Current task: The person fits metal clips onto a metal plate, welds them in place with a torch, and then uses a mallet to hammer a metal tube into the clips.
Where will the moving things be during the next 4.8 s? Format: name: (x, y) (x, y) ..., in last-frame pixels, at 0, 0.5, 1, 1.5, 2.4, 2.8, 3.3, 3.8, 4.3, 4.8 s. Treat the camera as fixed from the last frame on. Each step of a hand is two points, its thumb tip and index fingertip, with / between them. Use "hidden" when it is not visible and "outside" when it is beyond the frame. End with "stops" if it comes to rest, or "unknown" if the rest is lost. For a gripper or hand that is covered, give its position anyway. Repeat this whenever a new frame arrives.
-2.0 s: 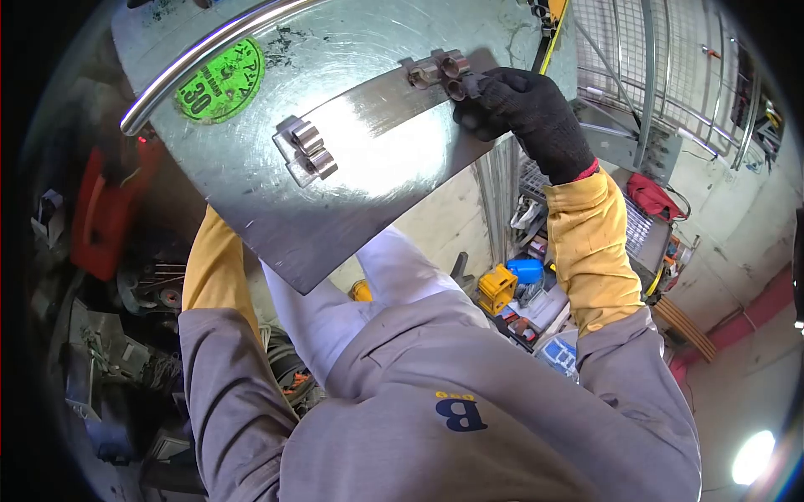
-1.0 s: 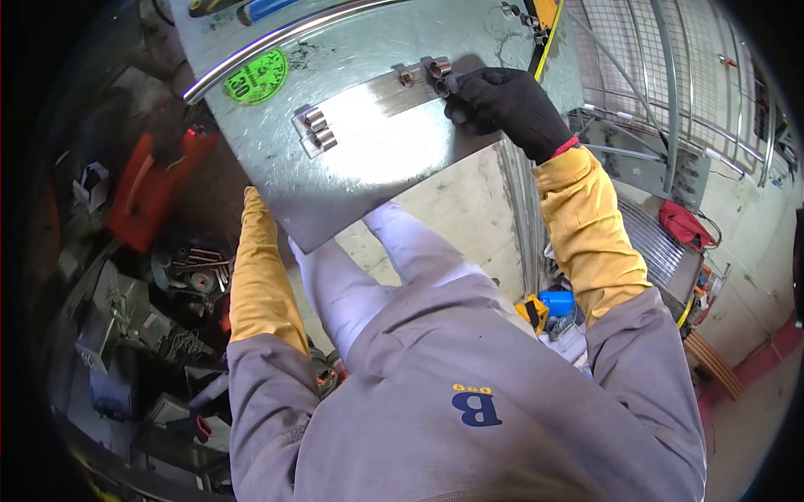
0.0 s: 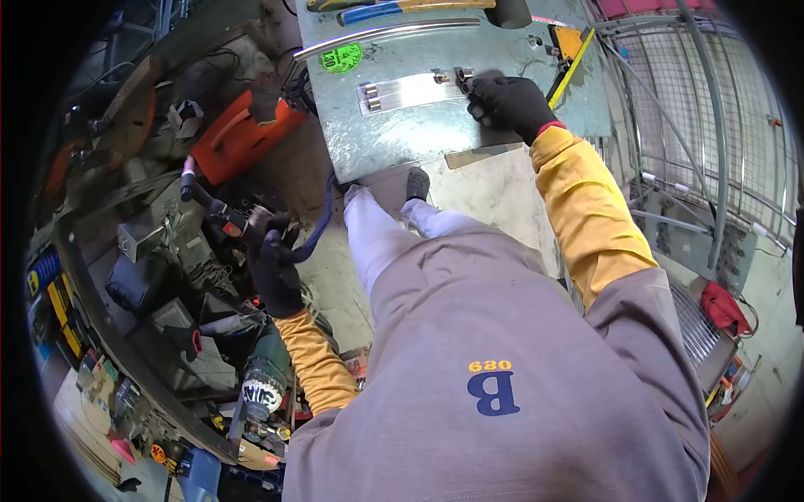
TIG welding torch: (224, 216) (357, 153) (391, 121) (408, 117) (415, 117) (416, 116) (412, 113) (417, 115) stops
left hand: (265, 233)/(265, 213) (351, 205)/(337, 177) (388, 165)/(387, 150) (402, 158)/(392, 133) (409, 146)/(406, 137) (412, 143)/(405, 132) (407, 140)/(399, 127) (415, 143)/(409, 136) (414, 142)/(408, 137) (418, 144)/(414, 126)
right hand: (472, 84)/(473, 99) (471, 82)/(471, 97) (460, 82)/(468, 103) (459, 80)/(463, 96) (460, 89)/(457, 89) (461, 85)/(459, 85) (461, 87)/(461, 87) stops

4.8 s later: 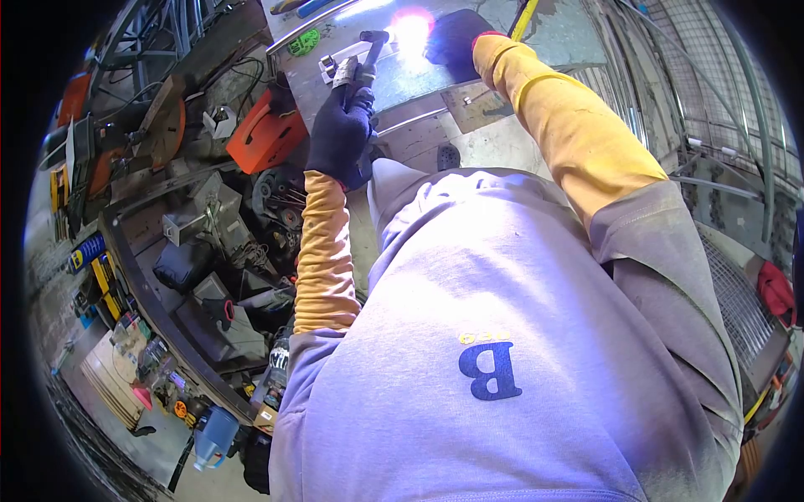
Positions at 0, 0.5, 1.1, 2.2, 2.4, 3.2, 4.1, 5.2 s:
TIG welding torch: (367, 69) (363, 70) (330, 82) (237, 76) (265, 49) (348, 2) (333, 10) hidden
flat metal strip with ring clips: (382, 54) (382, 54) (382, 54) (382, 54) (382, 54) (373, 57) (424, 42) (345, 0)
left hand: (366, 94)/(366, 81) (363, 91)/(357, 78) (341, 114)/(320, 87) (246, 112)/(235, 89) (267, 81)/(269, 61) (343, 23)/(342, 26) (333, 43)/(318, 10) (338, 8)/(349, 19)
right hand: (414, 36)/(429, 46) (413, 32)/(420, 48) (415, 35)/(430, 49) (468, 77)/(460, 99) (444, 110)/(447, 108) (402, 32)/(429, 29) (446, 11)/outside outside

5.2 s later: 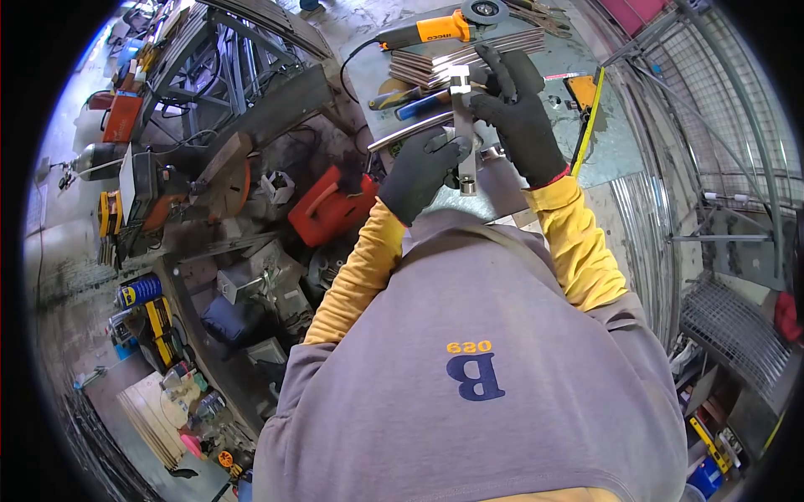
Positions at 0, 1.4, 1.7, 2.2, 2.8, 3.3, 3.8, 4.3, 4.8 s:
flat metal strip with ring clips: (464, 129) (451, 139) (452, 140) (452, 140) (482, 140) (484, 136) (480, 150) (484, 152) (475, 147)
left hand: (465, 142)/(468, 150) (452, 151)/(458, 151) (451, 149)/(455, 159) (452, 151)/(457, 159) (475, 163)/(479, 161) (478, 170)/(483, 162) (467, 152)/(470, 141) (469, 158)/(468, 139) (470, 162)/(467, 137)
right hand: (473, 99)/(475, 60) (463, 132)/(452, 124) (460, 138)/(451, 129) (463, 137)/(453, 130) (513, 93)/(464, 85) (531, 114)/(480, 86) (470, 179)/(459, 114) (457, 179)/(460, 114) (444, 170)/(450, 122)

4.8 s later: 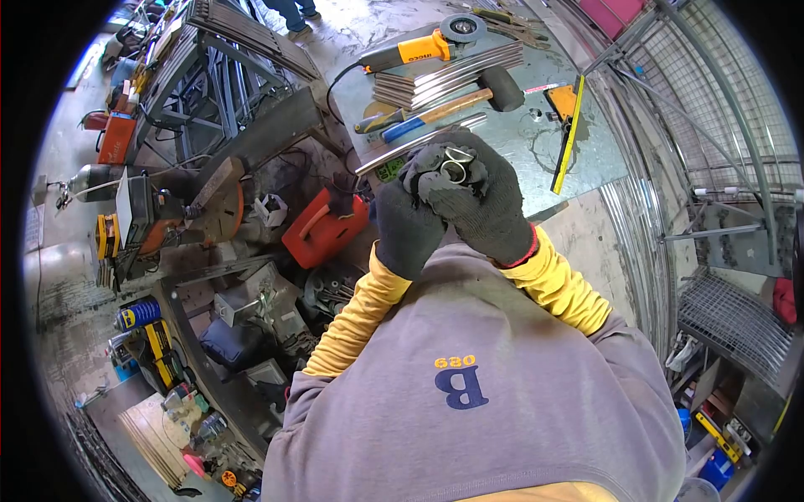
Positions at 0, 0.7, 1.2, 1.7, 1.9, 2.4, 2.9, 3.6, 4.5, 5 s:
flat metal strip with ring clips: (454, 168) (455, 168) (447, 149) (433, 170) (432, 169) (433, 176) (436, 165) (470, 167) (477, 172) (476, 171)
left hand: (450, 183)/(445, 158) (454, 186)/(447, 168) (436, 168)/(441, 167) (425, 153)/(451, 169) (424, 153)/(449, 167) (426, 155)/(451, 164) (436, 158)/(451, 167) (466, 195)/(465, 194) (470, 193)/(463, 190) (470, 192)/(464, 186)
right hand: (422, 195)/(426, 147) (426, 184)/(428, 155) (442, 146)/(424, 133) (471, 132)/(441, 134) (463, 142)/(438, 138) (457, 154)/(443, 139) (485, 123)/(443, 112) (522, 89)/(464, 84) (512, 96)/(507, 121) (511, 99)/(507, 125)

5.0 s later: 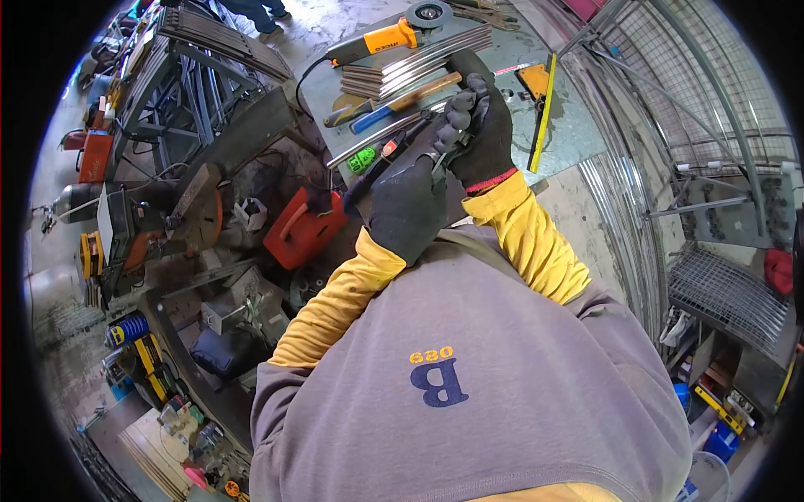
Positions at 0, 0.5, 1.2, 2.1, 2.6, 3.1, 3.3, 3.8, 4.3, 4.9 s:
flat metal strip with ring clips: (445, 153) (443, 153) (439, 134) (428, 140) (429, 140) (428, 138) (405, 152) (424, 148) (401, 138) (403, 143)
left hand: (441, 175)/(434, 169) (439, 174)/(433, 170) (440, 167)/(440, 159) (434, 168)/(446, 175) (435, 171)/(445, 175) (442, 168)/(454, 168) (416, 143)/(437, 162) (422, 159)/(424, 159) (405, 156)/(407, 156) (407, 157)/(407, 158)
right hand: (476, 77)/(474, 103) (478, 82)/(472, 103) (493, 61)/(445, 57) (450, 104)/(406, 96) (451, 112)/(416, 107) (461, 98)/(415, 103) (440, 96)/(396, 109) (424, 114)/(413, 121) (413, 136)/(401, 140) (414, 157)/(402, 133)

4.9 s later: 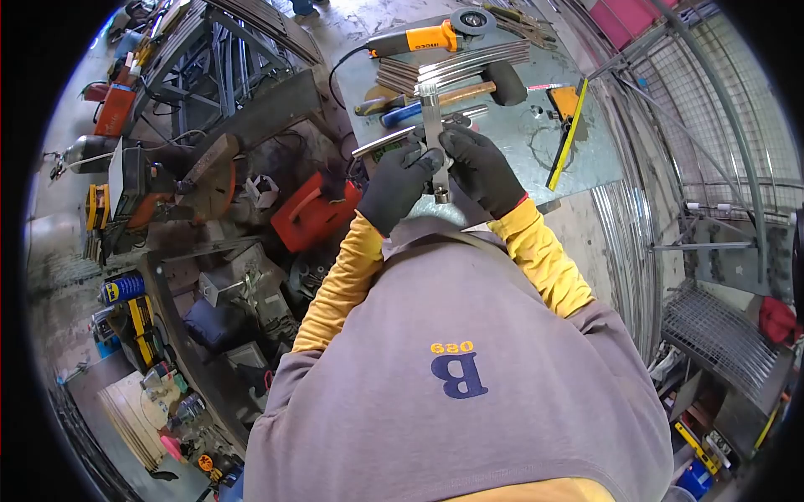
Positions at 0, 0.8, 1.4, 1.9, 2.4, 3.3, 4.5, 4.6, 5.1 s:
flat metal strip with ring clips: (435, 142) (435, 150) (437, 151) (436, 151) (437, 150) (442, 150) (468, 185) (469, 184) (486, 187)
left hand: (437, 156)/(434, 157) (435, 160)/(440, 163) (436, 162)/(440, 165) (435, 161)/(438, 165) (438, 160)/(439, 164) (445, 165)/(447, 168) (389, 137)/(386, 126) (399, 112)/(395, 102) (466, 104)/(458, 85)
right hand: (445, 157)/(436, 132) (481, 121)/(431, 134) (476, 122)/(428, 134) (479, 123)/(425, 135) (479, 122)/(433, 130) (447, 139)/(427, 141) (473, 194)/(468, 179) (468, 194)/(466, 178) (456, 196)/(464, 176)

